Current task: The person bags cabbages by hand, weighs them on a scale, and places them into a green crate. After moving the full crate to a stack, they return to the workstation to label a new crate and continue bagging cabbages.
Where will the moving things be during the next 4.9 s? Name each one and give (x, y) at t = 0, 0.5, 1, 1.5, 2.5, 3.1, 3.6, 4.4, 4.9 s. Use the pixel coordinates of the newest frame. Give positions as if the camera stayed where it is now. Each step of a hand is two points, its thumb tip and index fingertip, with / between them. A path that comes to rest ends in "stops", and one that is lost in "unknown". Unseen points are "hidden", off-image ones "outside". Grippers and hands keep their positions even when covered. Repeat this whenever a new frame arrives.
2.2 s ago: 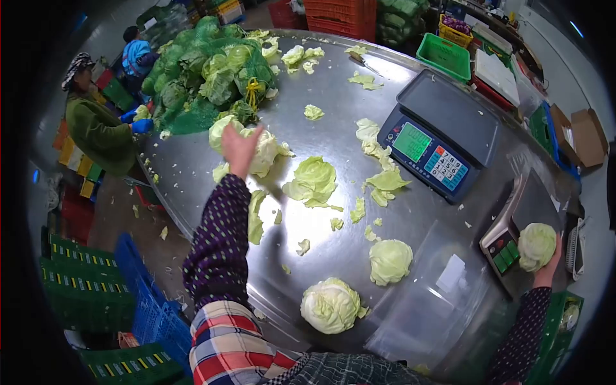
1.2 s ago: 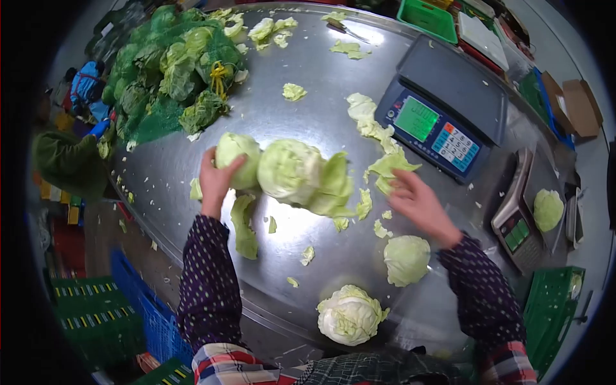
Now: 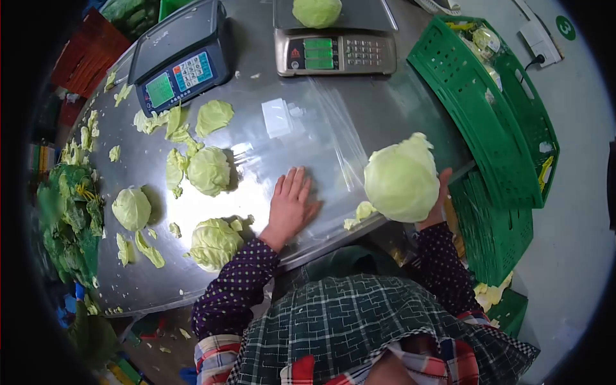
large pale green cabbage: (401, 181) (359, 214) (355, 201) (366, 210) (353, 184) (350, 175) (340, 188) (364, 275) (345, 264)
clear plastic bag with label: (303, 154) (301, 158) (298, 154) (315, 155) (331, 157) (329, 162) (339, 175) (329, 202) (349, 238)
left hand: (315, 203)/(311, 178) (304, 191)/(304, 185) (294, 202)/(295, 192) (312, 212)/(337, 173) (368, 222)/(384, 188) (338, 225)/(334, 219) (321, 229)/(313, 224) (183, 288)/(178, 299) (331, 310)/(323, 311)
right hand: (446, 169)/(406, 156) (388, 186)/(358, 187) (385, 177)/(358, 178) (387, 185)/(371, 168) (386, 204)/(379, 189) (365, 160)/(366, 154) (379, 151)/(380, 154) (487, 158)/(487, 141) (424, 240)/(423, 227)

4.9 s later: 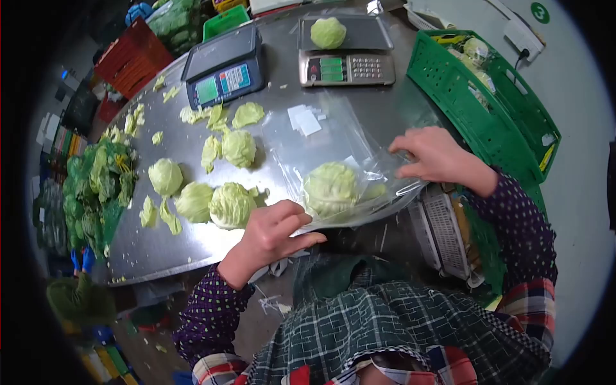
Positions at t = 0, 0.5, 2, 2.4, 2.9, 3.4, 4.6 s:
large pale green cabbage: (331, 190) (317, 169) (319, 178) (325, 189) (380, 106) (534, 85) hidden
clear plastic bag with label: (342, 188) (339, 167) (321, 175) (326, 184) (381, 102) (534, 83) hidden
left hand: (315, 231)/(304, 220) (308, 219)/(295, 212) (272, 185)/(279, 195) (291, 192)/(287, 178) (332, 136)/(333, 126) (471, 73)/(484, 65) (365, 159)/(356, 136)
right hand: (398, 170)/(399, 162) (316, 227)/(322, 217) (355, 154)/(358, 158) (345, 163)/(349, 158) (425, 106)/(416, 93) (554, 93)/(539, 83) (424, 131)/(423, 113)

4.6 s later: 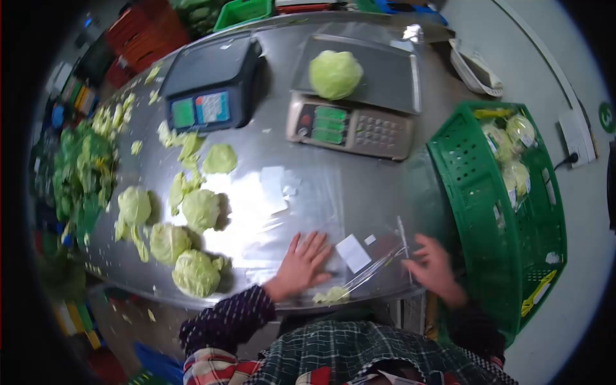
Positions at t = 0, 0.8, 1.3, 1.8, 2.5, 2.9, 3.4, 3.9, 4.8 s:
small pale green cabbage: (335, 74) (335, 74) (335, 74) (335, 74) (339, 204) (363, 309) (369, 291) (374, 254) (363, 273)
wrinkled green cabbage: (169, 243) (164, 240) (283, 207) (397, 85) (387, 75) stops
clear plastic bag with label: (346, 255) (303, 236) (303, 236) (303, 236) (301, 245) (300, 227) (301, 209) (302, 223) (306, 223)
left hand: (332, 267)/(331, 236) (157, 245)/(155, 235) (194, 234)/(189, 205) (282, 231)/(277, 206) (278, 263)/(273, 238) (310, 258)/(310, 238) (342, 249)/(341, 243) (316, 255)/(329, 242) (318, 262)/(316, 251)
right hand: (411, 262)/(420, 238) (220, 294)/(223, 276) (308, 197)/(276, 185) (383, 69)/(418, 51) (366, 210)/(348, 189) (401, 302)/(368, 286) (402, 283)/(377, 271) (400, 246)/(383, 238) (392, 252)/(357, 245)

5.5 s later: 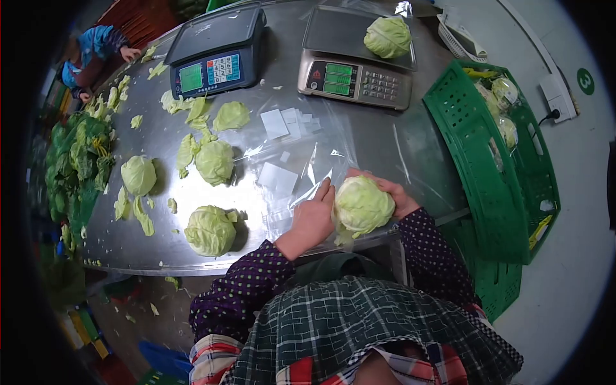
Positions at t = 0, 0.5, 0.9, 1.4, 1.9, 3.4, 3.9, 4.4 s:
small pale green cabbage: (363, 204) (327, 178) (304, 193) (239, 193) (226, 221) (287, 195) (280, 202) (311, 244)
small round green cabbage: (215, 162) (215, 162) (215, 162) (215, 162) (209, 166) (263, 187) (263, 212) (272, 225)
clear plastic bag with label: (303, 188) (321, 182) (304, 187) (264, 184) (231, 218) (273, 191) (273, 205) (301, 258)
left hand: (322, 213)/(332, 194) (305, 208)/(308, 176) (275, 218)/(276, 151) (274, 225)/(272, 165) (258, 245)/(222, 190) (260, 254)/(236, 245) (232, 219)/(232, 212) (280, 313)/(286, 311)
right hand: (380, 183)/(352, 174) (356, 185)/(367, 151) (361, 155)/(366, 162) (305, 91)/(306, 88) (201, 182)/(192, 155) (305, 150)/(314, 149) (319, 161)/(328, 157) (358, 269)/(365, 268)

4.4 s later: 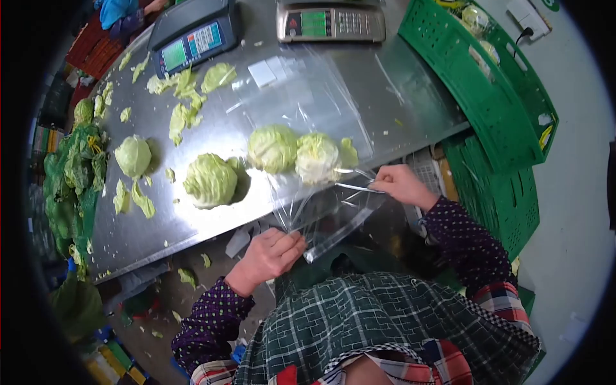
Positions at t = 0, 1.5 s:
left hand: (296, 247)/(301, 240) (280, 228)/(279, 234)
right hand: (373, 186)/(380, 185) (360, 169)/(359, 168)

